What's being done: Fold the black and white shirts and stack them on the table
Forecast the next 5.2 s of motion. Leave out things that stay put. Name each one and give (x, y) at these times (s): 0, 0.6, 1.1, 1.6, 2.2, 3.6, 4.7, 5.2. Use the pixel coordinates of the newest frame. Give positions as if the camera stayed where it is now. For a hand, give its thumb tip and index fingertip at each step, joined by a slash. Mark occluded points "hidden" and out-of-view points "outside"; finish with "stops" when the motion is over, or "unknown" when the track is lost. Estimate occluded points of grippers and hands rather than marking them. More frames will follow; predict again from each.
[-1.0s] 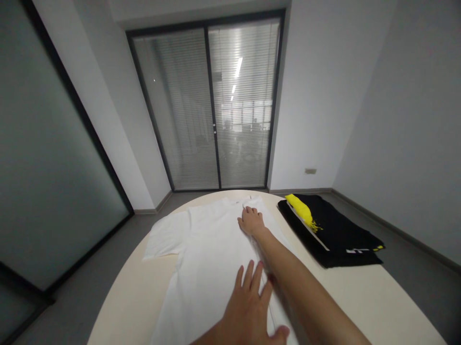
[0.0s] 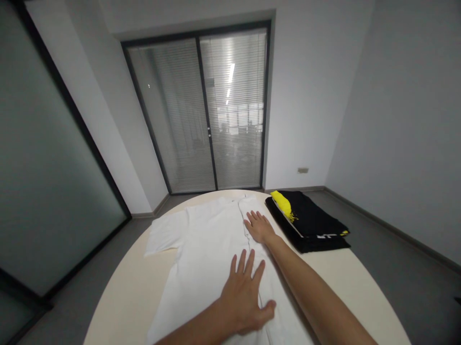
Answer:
white T-shirt: (216, 259) (225, 259) (227, 258) (227, 259) (231, 260) (225, 256) (226, 257) (234, 257)
left hand: (275, 309)/(265, 261) (198, 233)/(190, 227) (167, 234)/(164, 226) (166, 234)/(160, 226) unknown

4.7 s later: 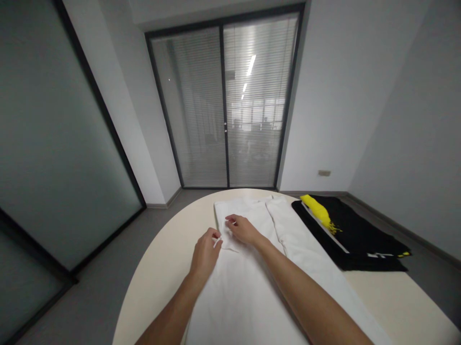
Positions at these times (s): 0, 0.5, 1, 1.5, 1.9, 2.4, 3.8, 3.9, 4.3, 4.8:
white T-shirt: (248, 263) (257, 264) (266, 262) (272, 261) (274, 260) (275, 262) (265, 260) (267, 263) (270, 282) (274, 278)
left hand: (219, 242)/(220, 239) (232, 267)/(234, 255) (254, 286)/(255, 270) (277, 308)/(288, 294) (279, 330)/(280, 281) (285, 341)/(289, 300) (246, 291)/(244, 280) (251, 304)/(254, 283) (247, 275)/(254, 263) (234, 250)/(239, 240)
right hand: (226, 222)/(225, 219) (235, 222)/(235, 220) (248, 217)/(247, 217) (260, 212)/(261, 211) (266, 215)/(267, 210) (269, 218)/(266, 218) (259, 217)/(260, 212) (264, 222)/(259, 218) (284, 276)/(264, 266) outside

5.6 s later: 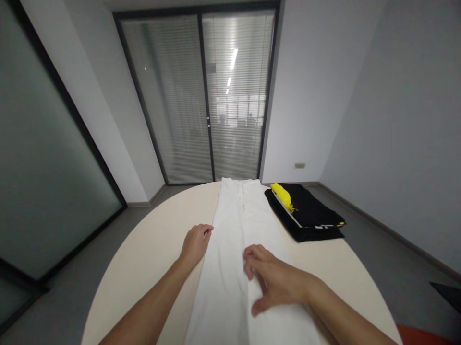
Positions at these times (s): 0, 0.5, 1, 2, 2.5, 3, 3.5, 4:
white T-shirt: (240, 253) (241, 256) (244, 254) (248, 254) (248, 251) (250, 250) (246, 255) (246, 256)
left hand: (209, 233)/(213, 231) (206, 231)/(210, 227) (239, 286)/(249, 278) (244, 304)/(252, 275) (245, 292)/(251, 257) (245, 286)/(253, 252) (237, 272)/(238, 244) (232, 270)/(236, 249)
right hand: (258, 324)/(248, 283) (258, 315)/(252, 306) (269, 307)/(254, 295) outside outside/(242, 324) (259, 333)/(244, 310) outside outside

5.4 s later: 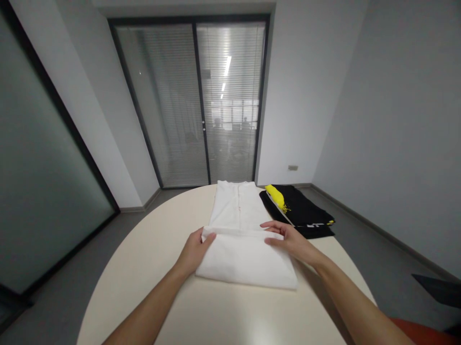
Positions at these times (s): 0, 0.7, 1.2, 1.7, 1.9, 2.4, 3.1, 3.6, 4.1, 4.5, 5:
white T-shirt: (242, 240) (240, 233) (241, 254) (242, 263) (241, 266) (240, 272) (243, 262) (241, 253) (244, 254) (244, 261) (239, 265)
left hand: (217, 235)/(217, 234) (209, 266)/(208, 231) (204, 276)/(213, 261) (221, 268)/(229, 245) (225, 265)/(229, 243) (225, 275)/(224, 254) (243, 297)/(253, 267) (244, 298)/(254, 265) (244, 296)/(253, 264) (244, 297)/(251, 266) outside/(226, 334)
right hand: (266, 241)/(261, 229) (256, 274)/(248, 270) (266, 331)/(255, 320) unknown

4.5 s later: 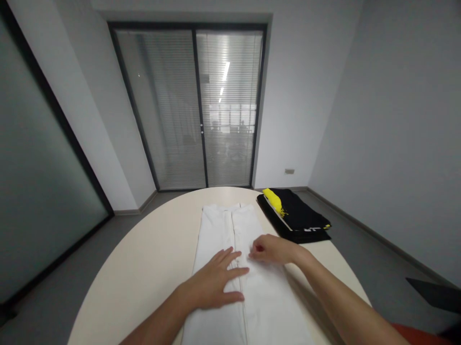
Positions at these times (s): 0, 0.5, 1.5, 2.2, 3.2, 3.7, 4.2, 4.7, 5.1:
white T-shirt: (241, 266) (236, 271) (238, 276) (237, 274) (236, 263) (233, 264) (232, 262) (232, 275) (235, 279)
left hand: (241, 303)/(248, 271) outside/(222, 343) (213, 257)/(212, 249) (204, 235)/(198, 223) (199, 231)/(196, 223) (201, 241)/(201, 231) (200, 240)/(201, 233) (203, 247)/(204, 241) (197, 249)/(200, 247)
right hand: (251, 255)/(257, 259) outside (254, 252)/(248, 246) (264, 230)/(262, 222) (264, 224)/(261, 211) (250, 269)/(248, 266) (241, 333)/(234, 330) unknown

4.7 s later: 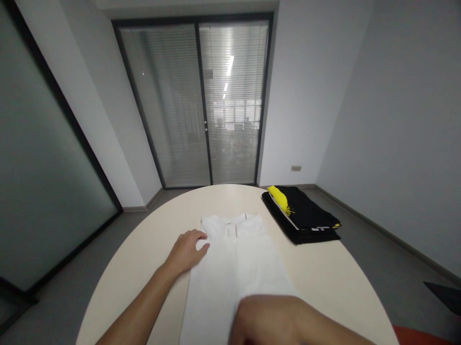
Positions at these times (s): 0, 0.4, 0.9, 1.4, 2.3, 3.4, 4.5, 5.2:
white T-shirt: (236, 274) (239, 278) (239, 277) (239, 276) (238, 271) (236, 270) (241, 250) (240, 253)
left hand: (207, 245)/(207, 239) (201, 247)/(204, 244) (203, 234)/(203, 225) (202, 227)/(200, 219) (202, 222)/(202, 214) (208, 225)/(203, 214) (240, 253)/(239, 236) (240, 258)/(238, 237)

